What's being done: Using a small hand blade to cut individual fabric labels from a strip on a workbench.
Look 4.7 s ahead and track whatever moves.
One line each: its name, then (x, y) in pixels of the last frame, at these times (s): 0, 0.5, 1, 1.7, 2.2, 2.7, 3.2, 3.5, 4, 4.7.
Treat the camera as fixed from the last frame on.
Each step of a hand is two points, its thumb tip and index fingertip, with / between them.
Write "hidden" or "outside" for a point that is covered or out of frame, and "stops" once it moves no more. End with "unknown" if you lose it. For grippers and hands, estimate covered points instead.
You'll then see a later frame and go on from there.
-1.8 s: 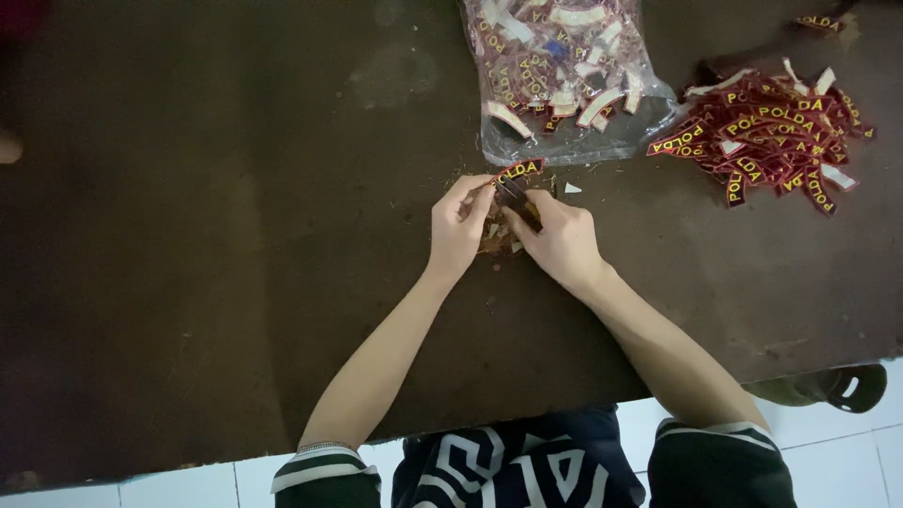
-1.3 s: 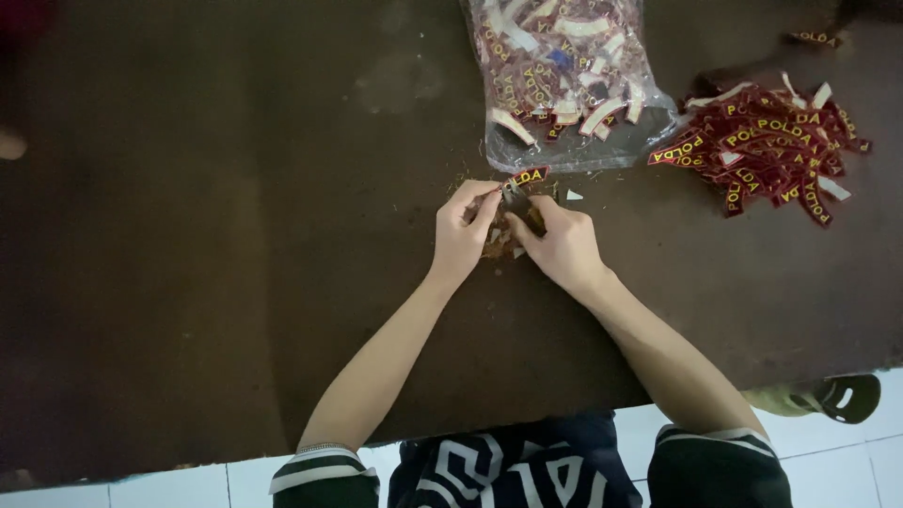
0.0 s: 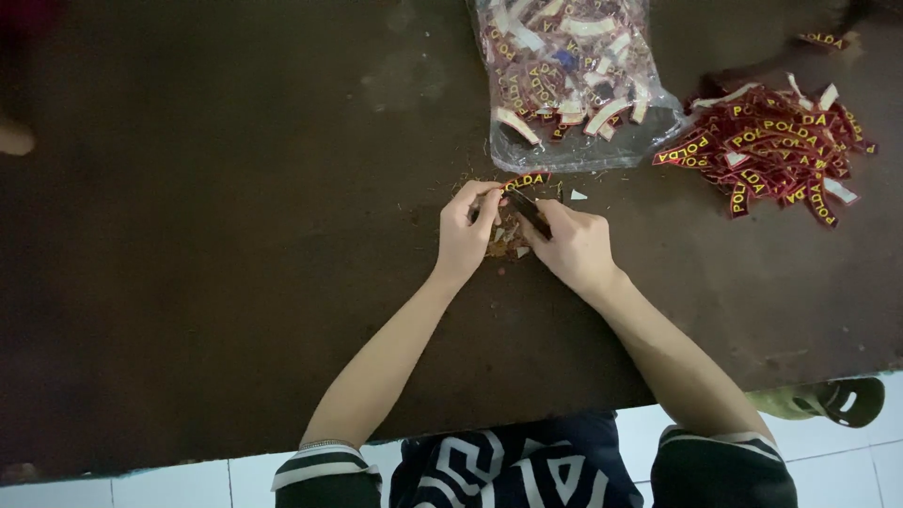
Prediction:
red POLDA fabric label: (523, 181) (522, 178) (522, 182) (522, 190) (510, 183) (512, 187) (509, 185) (514, 186) (513, 197) (504, 185)
small metal thread snips: (529, 212) (527, 212) (528, 211) (558, 197) (536, 206) stops
right hand: (527, 219)/(539, 212) (521, 218)/(532, 210) (522, 221)/(534, 208) (539, 199)/(544, 202) (524, 219)/(548, 212) (514, 215)/(531, 210) (514, 221)/(530, 203) (520, 220)/(531, 208) stops

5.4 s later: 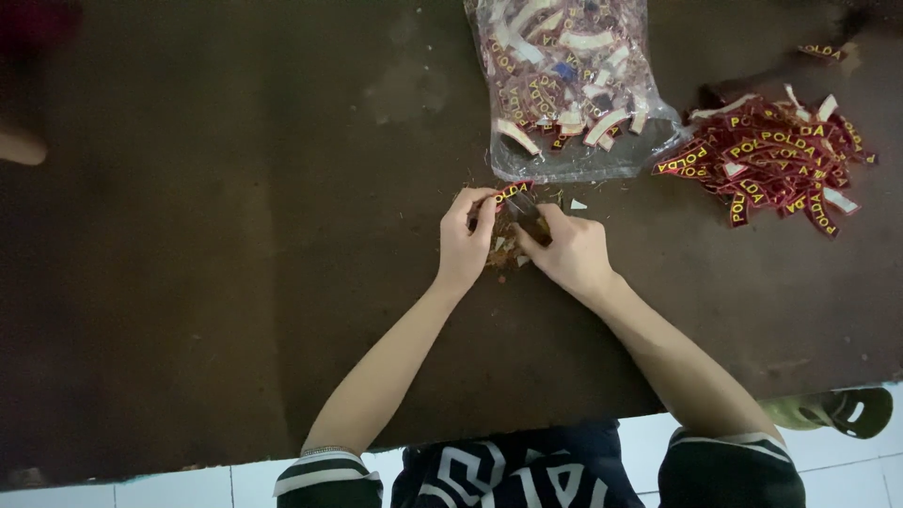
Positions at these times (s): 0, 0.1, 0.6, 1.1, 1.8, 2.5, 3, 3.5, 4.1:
small metal thread snips: (528, 214) (528, 214) (526, 216) (523, 221) (529, 221) (531, 220) (527, 221) (529, 222) (548, 222)
right hand: (520, 229)/(539, 214) (519, 229)/(537, 215) (522, 230)/(537, 216) (519, 226)/(527, 217) (525, 228)/(534, 215) (527, 226)/(532, 220) (520, 229)/(533, 218) (523, 227)/(534, 221) (520, 224)/(546, 194)

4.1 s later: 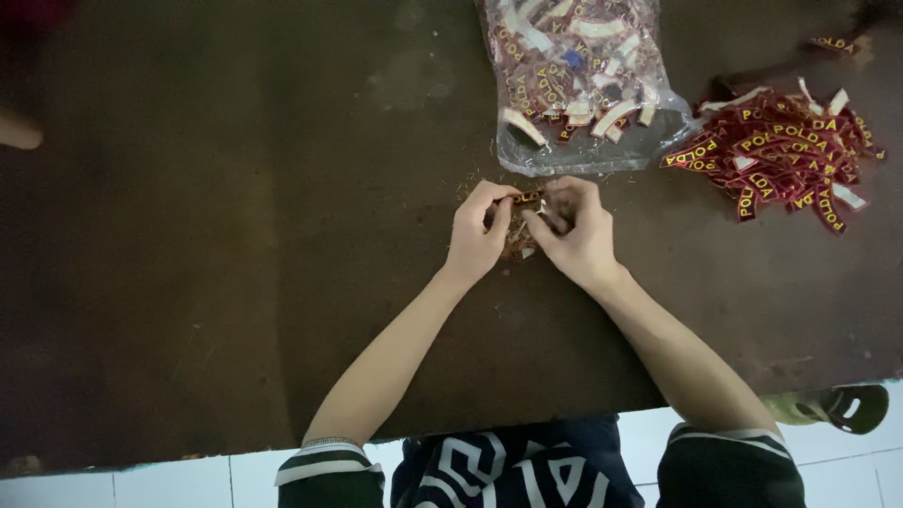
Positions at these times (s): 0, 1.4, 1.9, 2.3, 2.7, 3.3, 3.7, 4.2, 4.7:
red POLDA fabric label: (522, 198) (521, 198) (513, 206) (515, 209) (506, 196) (509, 193) (507, 193) stops
small metal thread snips: (555, 213) (552, 212) (549, 220) (557, 219) (547, 240) (536, 213) stops
left hand: (508, 196)/(520, 192) (515, 200)/(526, 192) (520, 205)/(525, 200) (524, 209)/(529, 205) (505, 194)/(509, 190) (502, 196)/(515, 196) (501, 197)/(515, 192) (496, 191)/(509, 187) (501, 198)/(513, 194)
right hand: (526, 215)/(553, 185) (542, 205)/(548, 196) (540, 213)/(541, 212) (544, 215)/(542, 211) (528, 238)/(524, 238) (525, 222)/(535, 207) (529, 219)/(539, 206) (528, 220)/(541, 210) (521, 217)/(537, 209)

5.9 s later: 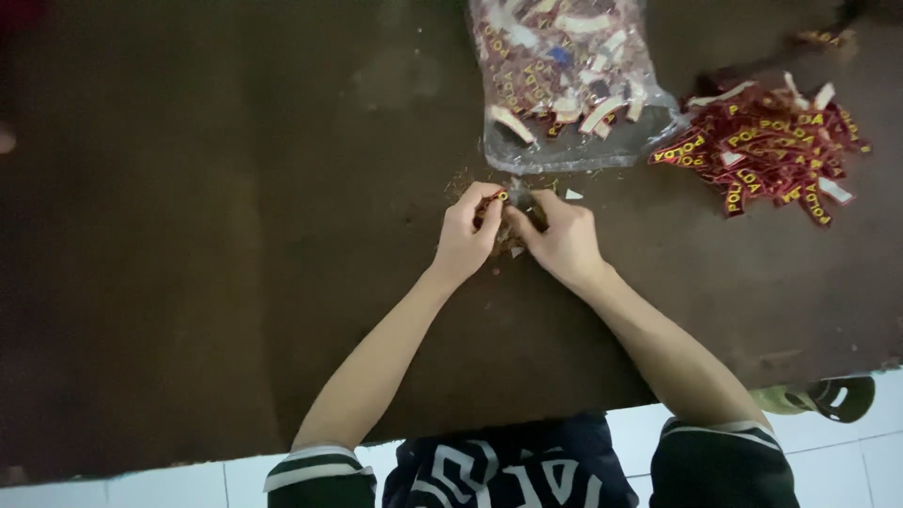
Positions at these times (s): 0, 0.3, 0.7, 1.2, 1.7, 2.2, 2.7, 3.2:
small metal thread snips: (528, 205) (541, 195) (532, 201) (546, 207) (540, 200) (532, 205) (540, 200) (549, 204)
right hand: (509, 214)/(524, 202) (527, 197)/(526, 194) (518, 209)/(531, 193) (524, 197)/(518, 195) (527, 209)/(542, 182) (523, 208)/(532, 194) (519, 207)/(536, 184) (530, 200)/(527, 206)

